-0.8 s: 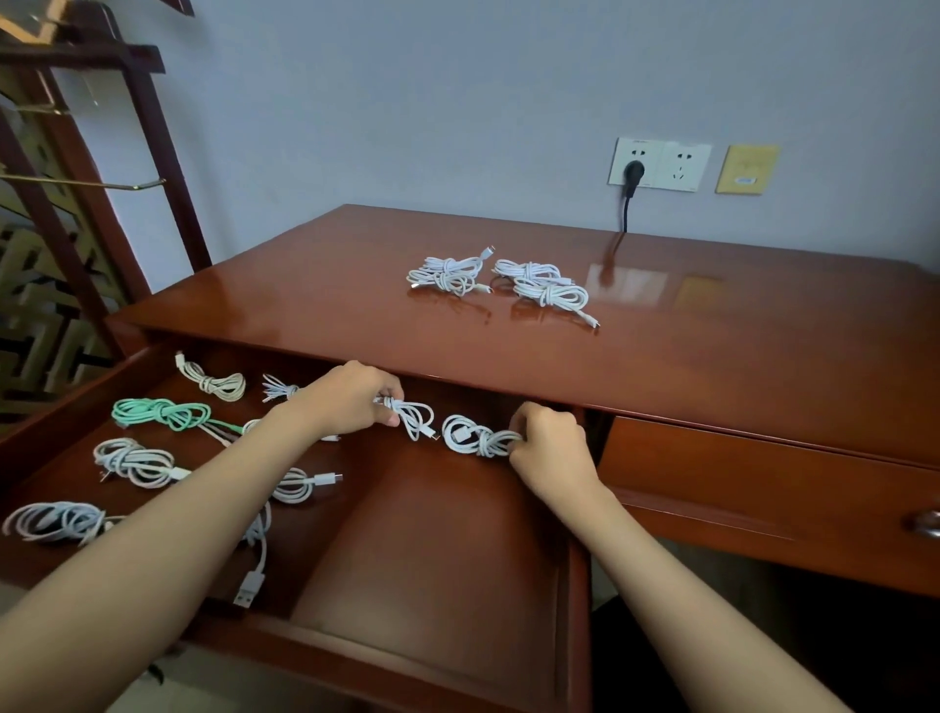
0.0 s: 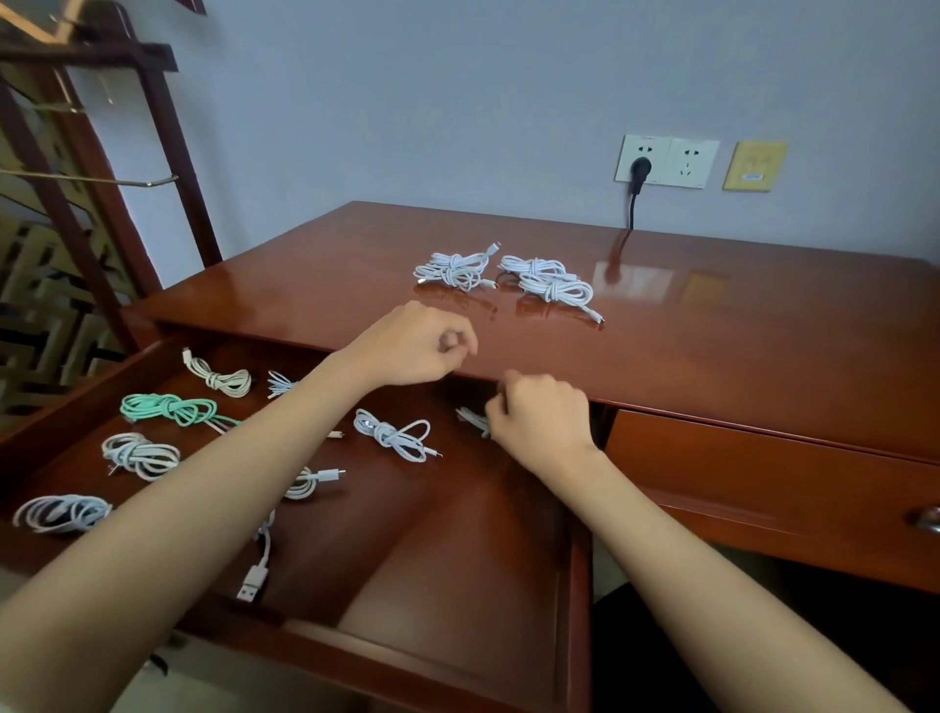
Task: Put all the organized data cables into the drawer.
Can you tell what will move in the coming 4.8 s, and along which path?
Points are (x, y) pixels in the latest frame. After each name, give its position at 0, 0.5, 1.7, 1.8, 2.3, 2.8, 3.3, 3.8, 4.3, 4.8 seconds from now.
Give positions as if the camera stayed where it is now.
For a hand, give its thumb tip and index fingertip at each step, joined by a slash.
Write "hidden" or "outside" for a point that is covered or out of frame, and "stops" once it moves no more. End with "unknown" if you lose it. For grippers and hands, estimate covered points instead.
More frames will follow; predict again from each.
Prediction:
white knotted cable bundle: (449, 276) (449, 276) (446, 342) (439, 354) (405, 414) (404, 408) (395, 458) (383, 452) stops
thick off-white coiled cable: (557, 290) (557, 290) (544, 296) (542, 300) (536, 329) (482, 375) (485, 470) stops
left hand: (457, 348)/(474, 352) (428, 307)/(446, 268) (419, 361)/(439, 354) (414, 378)/(439, 370) (391, 441)/(411, 419) (381, 417)/(405, 401) (364, 457)/(399, 455) (406, 407)/(434, 398) (450, 293)/(459, 258) (464, 284)/(467, 248)
right hand: (499, 390)/(509, 390) (539, 317)/(549, 277) (557, 310)/(571, 289) (550, 316)/(572, 290) (527, 337)/(553, 330) (475, 392)/(491, 370) (482, 490)/(486, 455) (479, 382)/(482, 388) (529, 306)/(533, 263) (525, 290)/(533, 256)

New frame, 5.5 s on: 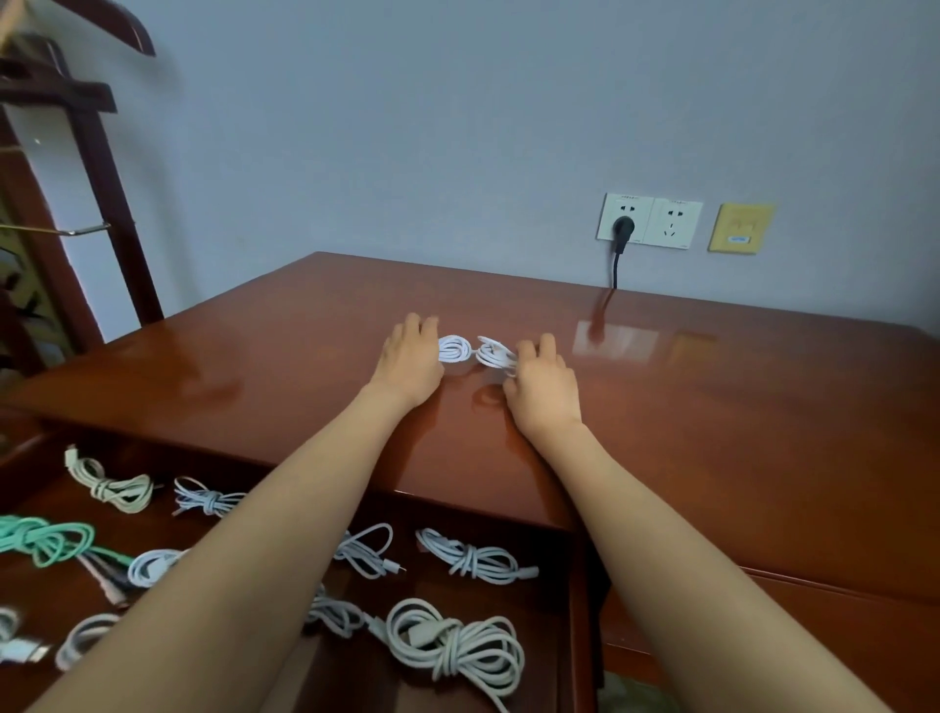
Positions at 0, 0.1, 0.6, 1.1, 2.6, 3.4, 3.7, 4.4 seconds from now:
white coiled cable with angled plug: (446, 350) (443, 352) (404, 421) (335, 595) (372, 586) (237, 572) hidden hidden
bright white coiled cable: (501, 356) (502, 360) (476, 417) (383, 600) (447, 585) (409, 566) hidden hidden
red-brown wooden drawer: (286, 632) (286, 632) (286, 632) (286, 632) (286, 632) (254, 581) (271, 553) (296, 513)
left hand: (431, 354)/(432, 318) (428, 359)/(427, 335) (400, 445)/(401, 427) (329, 634)/(334, 600) (360, 616)/(394, 555) (378, 624)/(394, 595) (384, 558)/(396, 522) (402, 508)/(417, 485)
right hand: (515, 374)/(522, 353) (514, 377)/(523, 355) (481, 440)/(486, 405) (380, 631)/(391, 585) (458, 610)/(448, 546) (413, 666)/(422, 611) (435, 580)/(431, 510) (453, 526)/(448, 483)

